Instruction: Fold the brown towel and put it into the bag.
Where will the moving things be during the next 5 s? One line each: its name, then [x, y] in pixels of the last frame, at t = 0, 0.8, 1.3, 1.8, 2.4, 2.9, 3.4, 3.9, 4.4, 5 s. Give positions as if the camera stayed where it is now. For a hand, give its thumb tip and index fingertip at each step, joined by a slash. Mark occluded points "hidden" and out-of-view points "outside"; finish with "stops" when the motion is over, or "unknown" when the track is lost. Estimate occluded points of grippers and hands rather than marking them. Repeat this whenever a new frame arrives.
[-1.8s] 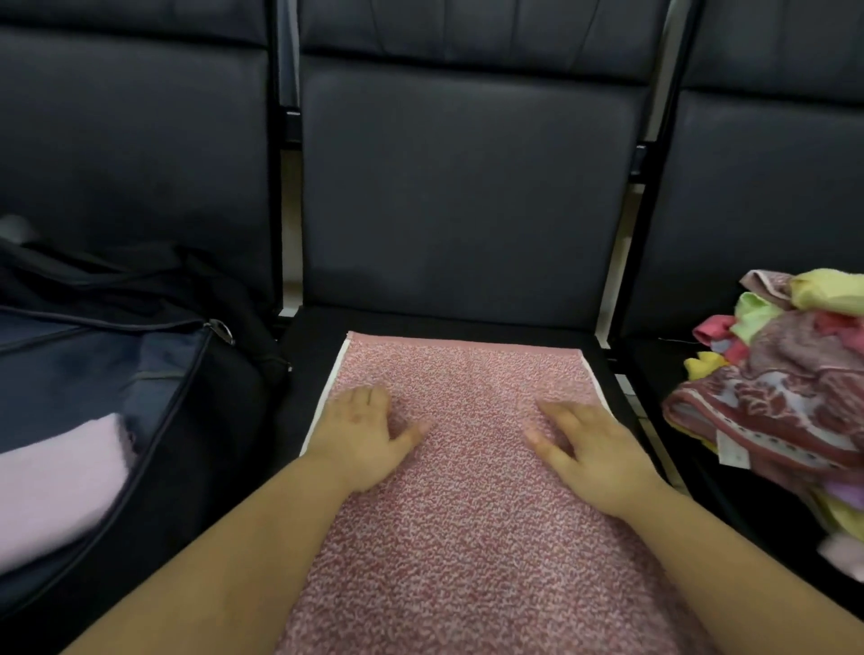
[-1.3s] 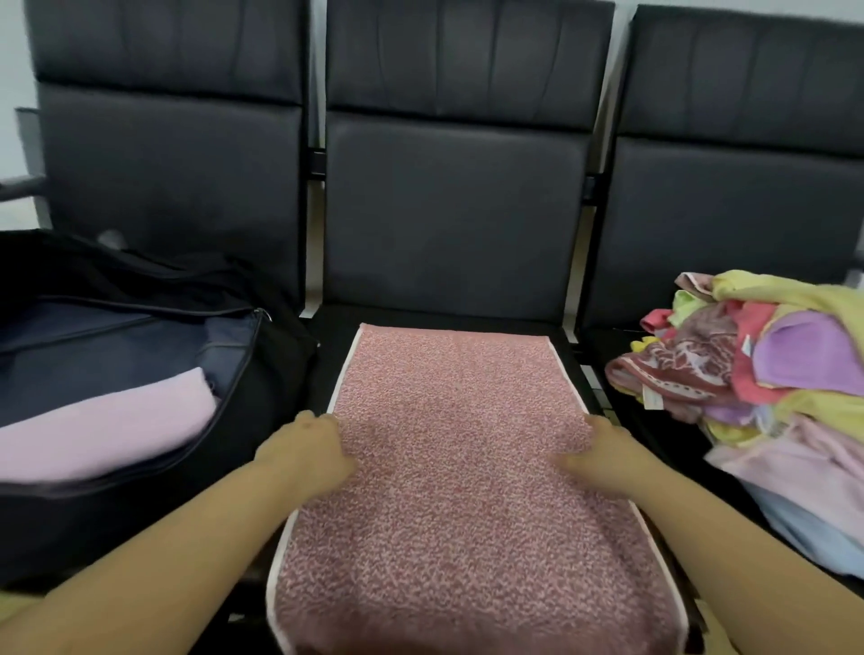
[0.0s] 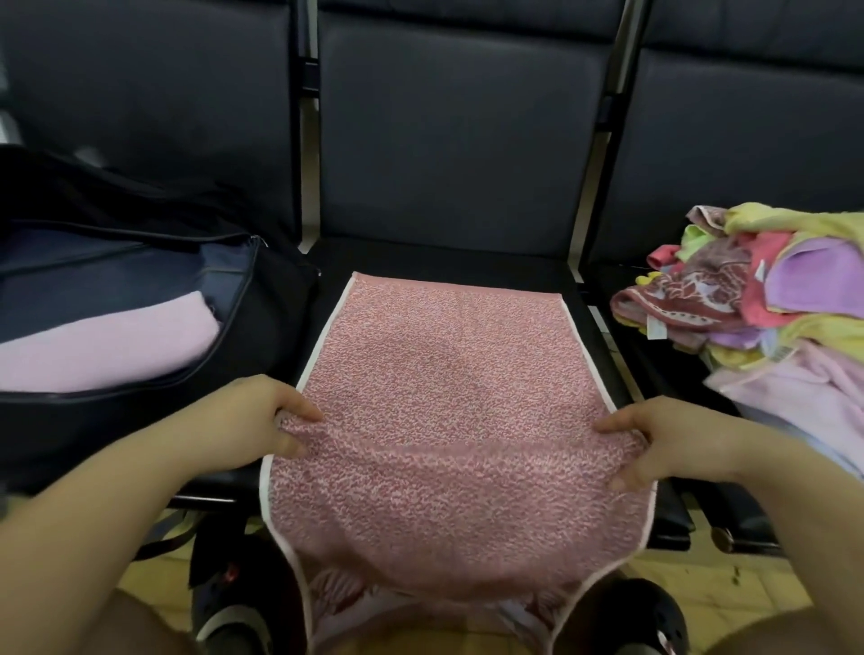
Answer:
pinkish-brown speckled towel with leaf border: [456, 446] [466, 461] [471, 415] [465, 379] [468, 345] [469, 342] [468, 328] [468, 329] [473, 333] [505, 315]
left hand: [310, 459]/[330, 421] [322, 322]/[294, 361] [326, 257]/[342, 278] [400, 415]/[364, 350] [345, 416]/[304, 414] [333, 374]/[334, 389] [338, 366]/[336, 369] [341, 362]/[320, 378] [345, 337]/[328, 352] [271, 189]/[313, 174]
right hand: [607, 501]/[583, 431] [639, 337]/[634, 373] [635, 286]/[636, 330] [525, 419]/[541, 360] [605, 437]/[621, 424] [611, 429]/[612, 440] [597, 390]/[613, 405] [583, 395]/[609, 399] [609, 367]/[620, 358] [816, 190]/[759, 201]

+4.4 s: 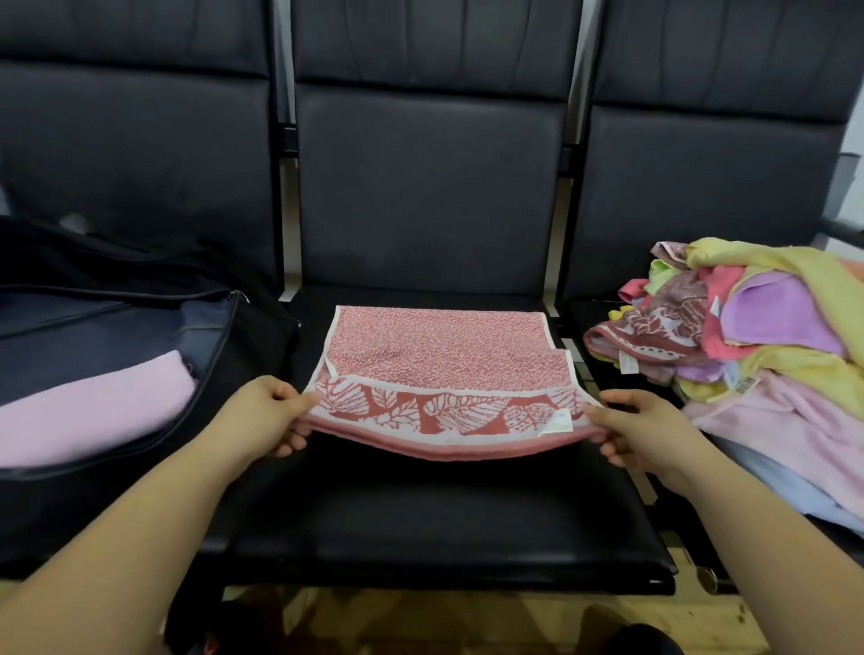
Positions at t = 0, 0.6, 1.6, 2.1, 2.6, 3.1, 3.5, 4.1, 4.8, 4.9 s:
pinkish-brown speckled towel with leaf border: [448, 378] [463, 370] [461, 464] [449, 407] [452, 441] [451, 439] [452, 436] [465, 428] [445, 455] [442, 456]
left hand: [321, 389]/[304, 405] [236, 263]/[274, 249] [303, 313]/[316, 298] [299, 318]/[324, 305] [292, 478]/[326, 470] [418, 436]/[424, 396] [385, 416]/[363, 370] [324, 529]/[330, 486] [350, 463]/[327, 487] [325, 506]/[329, 468]
right hand: [580, 406]/[591, 396] [723, 251]/[683, 257] [623, 324]/[612, 304] [615, 320]/[599, 297] [616, 484]/[597, 481] [475, 437]/[482, 395] [482, 408]/[506, 371] [366, 499]/[359, 468] [324, 514]/[345, 503] [351, 480]/[359, 470]

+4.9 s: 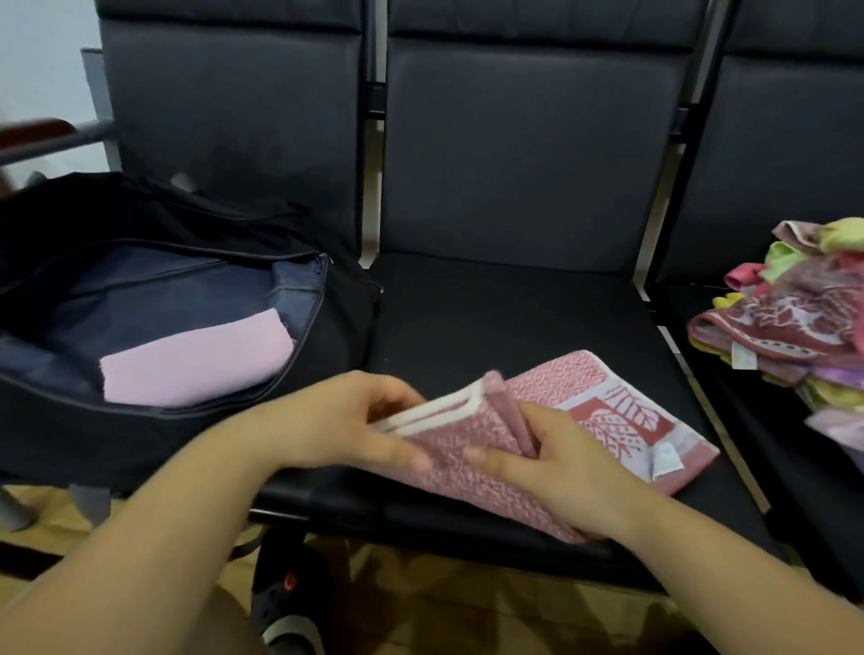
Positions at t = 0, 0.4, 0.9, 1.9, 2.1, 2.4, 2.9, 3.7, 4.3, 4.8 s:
pinkish-brown speckled towel with leaf border: [547, 439] [566, 410] [592, 435] [581, 430] [561, 424] [556, 427] [551, 426] [501, 421] [370, 397] [237, 296]
left hand: [437, 477]/[434, 438] [472, 324]/[464, 337] [536, 401]/[513, 359] [519, 417]/[503, 427] [496, 376]/[489, 399] [530, 389]/[498, 376] [533, 377]/[502, 388] [509, 390]/[467, 369] [353, 344]/[338, 325] [182, 239]/[187, 260]
right hand: [462, 454]/[471, 445] [625, 402]/[604, 371] [686, 415]/[735, 401] [632, 509]/[614, 409] [625, 457]/[627, 415] [612, 395]/[621, 406] [613, 394]/[606, 392] [511, 423]/[523, 348] [372, 410]/[381, 384] [253, 280]/[266, 258]

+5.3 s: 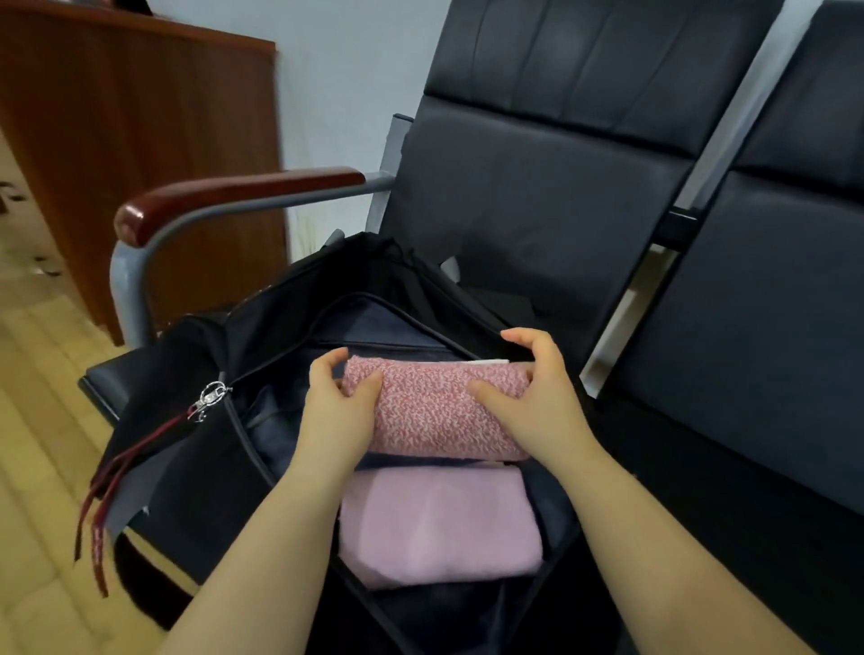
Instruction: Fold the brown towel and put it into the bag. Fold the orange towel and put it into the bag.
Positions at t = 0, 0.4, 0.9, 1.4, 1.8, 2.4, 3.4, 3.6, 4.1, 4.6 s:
pinkish-brown speckled towel with leaf border: [439, 408] [421, 436] [429, 440] stops
left hand: [373, 368]/[349, 344] [378, 425]/[350, 393] [396, 445]/[369, 392] [385, 521]/[364, 419] [382, 534]/[362, 401] [368, 589]/[366, 447] outside unknown
right hand: [471, 384]/[500, 333] [465, 406]/[465, 390] [436, 482]/[458, 408] [469, 500]/[480, 419] [467, 502]/[478, 421] [467, 524]/[478, 429] unknown

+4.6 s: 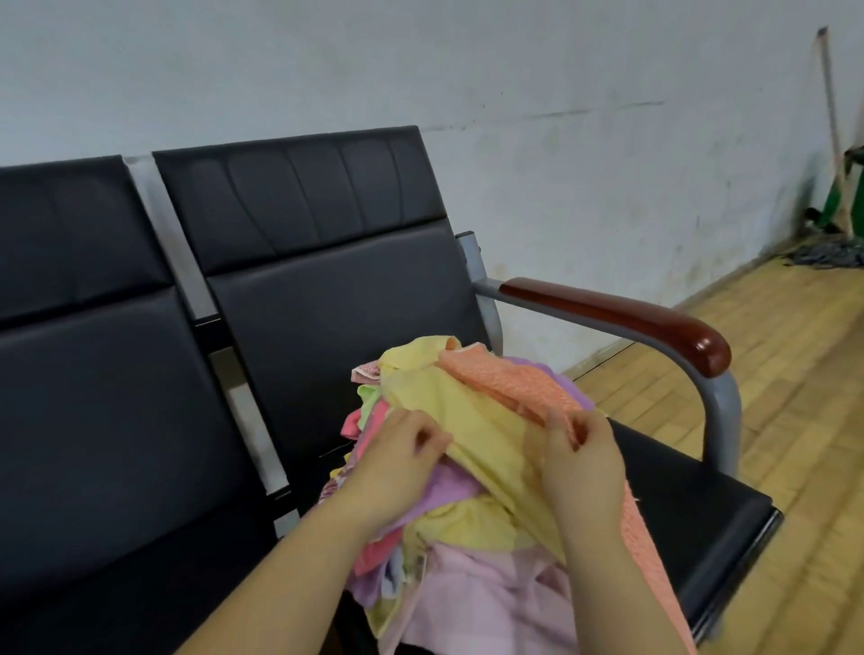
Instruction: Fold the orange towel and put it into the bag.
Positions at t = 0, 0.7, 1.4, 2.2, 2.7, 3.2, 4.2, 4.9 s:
orange towel with leaf border: [601, 466] [588, 485] [512, 429] [63, 188] hidden outside outside outside
pale yellow towel: [479, 432] [409, 542] [438, 538] [448, 508] stops
left hand: [444, 427]/[441, 442] [337, 440]/[357, 470] [418, 471]/[412, 428] [119, 125]/[260, 139] outside outside outside outside
right hand: [554, 402]/[556, 412] [372, 478]/[385, 439] [504, 403]/[518, 417] outside outside outside outside outside

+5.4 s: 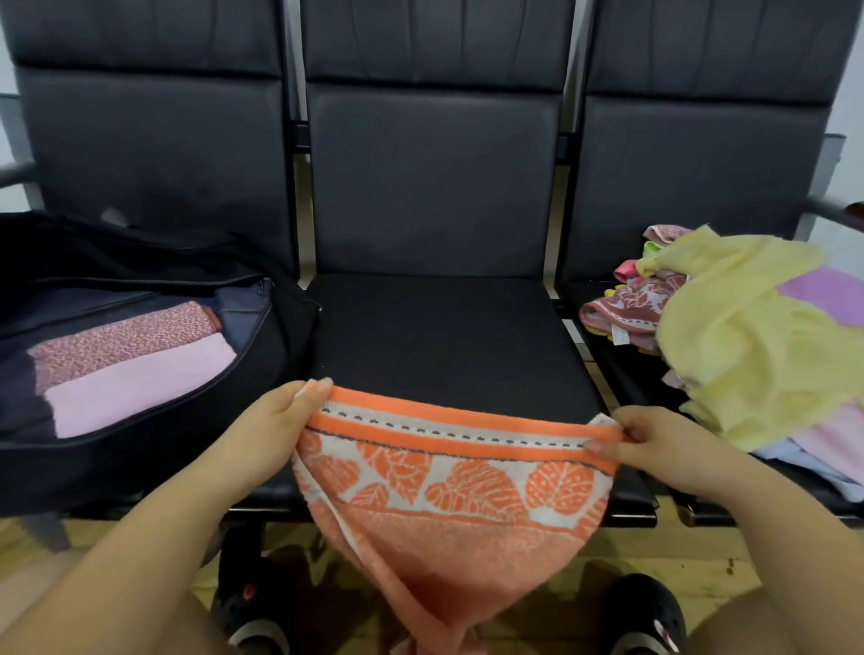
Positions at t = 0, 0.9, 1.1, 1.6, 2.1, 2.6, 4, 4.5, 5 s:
orange towel with leaf border: [452, 520] [462, 490] [461, 466] [459, 436] [456, 382] [458, 373] [477, 429] [471, 449] [474, 438]
left hand: [331, 376]/[337, 410] [329, 337]/[340, 355] [395, 380]/[374, 343] [417, 373]/[383, 342] [420, 320]/[386, 296] [420, 299]/[409, 312] [359, 396]/[355, 378] [343, 441]/[341, 435] [265, 311]/[304, 379]
right hand: [577, 446]/[606, 457] [605, 361]/[609, 383] [547, 369]/[568, 350] [482, 368]/[511, 344] [487, 318]/[507, 301] [489, 306]/[495, 298] [594, 401]/[592, 379] [600, 439]/[593, 429] [671, 373]/[637, 384]

